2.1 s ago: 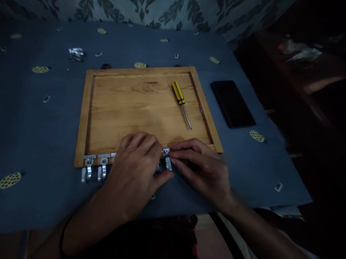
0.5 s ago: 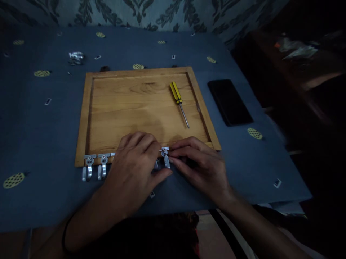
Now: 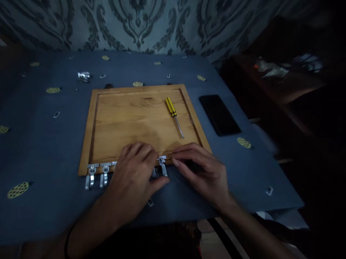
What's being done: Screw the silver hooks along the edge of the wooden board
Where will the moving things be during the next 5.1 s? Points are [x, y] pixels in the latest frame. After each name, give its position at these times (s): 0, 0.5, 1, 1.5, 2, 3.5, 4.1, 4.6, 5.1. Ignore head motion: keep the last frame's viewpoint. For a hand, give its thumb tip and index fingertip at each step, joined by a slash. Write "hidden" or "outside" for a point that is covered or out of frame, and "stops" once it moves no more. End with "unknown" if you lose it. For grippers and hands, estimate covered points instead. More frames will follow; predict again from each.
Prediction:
yellow and black screwdriver: [174, 115] [173, 112] [208, 144] [215, 151] [213, 151] [181, 145] [184, 148] hidden [216, 145]
right hand: [172, 158]/[171, 159] [167, 108]/[171, 106] [213, 129]/[216, 130] [211, 141]/[215, 140] [207, 140]/[213, 138] [176, 144]/[175, 134] [178, 150]/[176, 142] [204, 133]/[203, 128] [197, 139]/[200, 141]

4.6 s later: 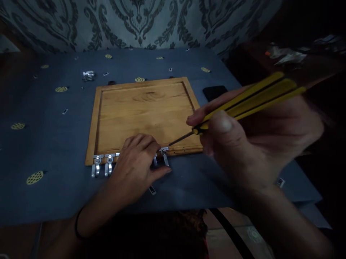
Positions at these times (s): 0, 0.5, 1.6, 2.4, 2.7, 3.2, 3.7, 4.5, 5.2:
yellow and black screwdriver: [235, 109] [207, 123] [184, 130] [183, 123] [196, 125] [202, 121] [198, 124] [195, 130] [198, 127]
right hand: [199, 113]/[198, 110] [193, 121]/[198, 126] [173, 138]/[174, 130] [166, 130]/[179, 126] [195, 125]/[179, 120] [203, 116]/[189, 121] [195, 121]/[185, 125] [174, 147]/[189, 135] [182, 130]/[194, 130]

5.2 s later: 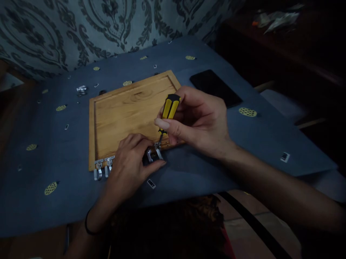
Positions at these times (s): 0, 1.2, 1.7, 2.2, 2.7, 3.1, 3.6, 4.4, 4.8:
yellow and black screwdriver: [167, 117] [177, 110] [167, 120] [165, 122] [169, 125] [176, 118] [172, 120] [172, 126] [169, 124]
right hand: [150, 124]/[168, 122] [166, 109]/[165, 112] [157, 118]/[161, 122] [161, 123]/[162, 128] [151, 139]/[169, 129] [166, 113]/[172, 120] [156, 122]/[166, 124] [152, 137]/[171, 130] [163, 129]/[164, 132]

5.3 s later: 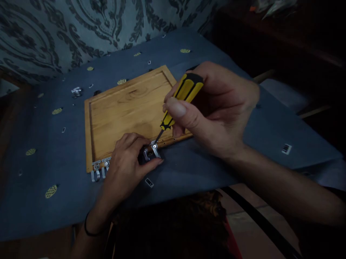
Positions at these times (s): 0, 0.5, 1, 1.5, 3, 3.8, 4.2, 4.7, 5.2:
yellow and black screwdriver: [178, 103] [163, 117] [159, 121] [157, 124] [157, 120] [175, 103] [167, 109] [164, 112] [160, 115]
right hand: [151, 103]/[182, 118] [140, 119]/[166, 126] [139, 133]/[162, 131] [145, 137]/[156, 131] [145, 129]/[144, 121] [156, 98]/[186, 117] [147, 109]/[167, 118] [143, 116]/[163, 121] [141, 121]/[165, 124]

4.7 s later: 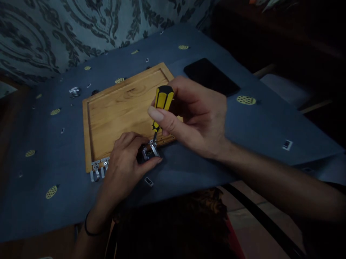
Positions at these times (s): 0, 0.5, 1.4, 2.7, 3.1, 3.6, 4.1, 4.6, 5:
yellow and black screwdriver: [161, 110] [157, 113] [153, 124] [154, 121] [154, 118] [156, 121] [153, 121] [157, 112] [155, 117]
right hand: [139, 114]/[160, 119] [137, 120]/[162, 123] [134, 138]/[162, 134] [138, 135]/[148, 125] [144, 127]/[145, 123] [133, 132]/[160, 127] [134, 139]/[158, 133] [138, 123]/[158, 124] [135, 131]/[156, 128]

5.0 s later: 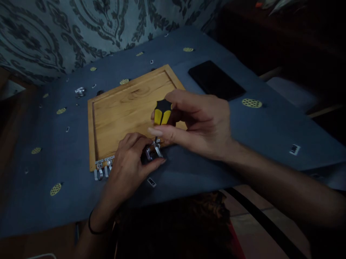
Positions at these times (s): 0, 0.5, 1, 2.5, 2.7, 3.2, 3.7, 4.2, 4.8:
yellow and black screwdriver: [162, 118] [161, 124] [164, 121] [152, 123] [151, 127] [148, 125] [150, 121] [153, 123] [152, 120]
right hand: [142, 131]/[162, 129] [145, 138]/[160, 136] [139, 133]/[171, 127] [142, 136]/[144, 131] [141, 143]/[146, 136] [140, 138]/[141, 123] [145, 123]/[143, 116] [145, 132]/[146, 122] [142, 128]/[149, 118]

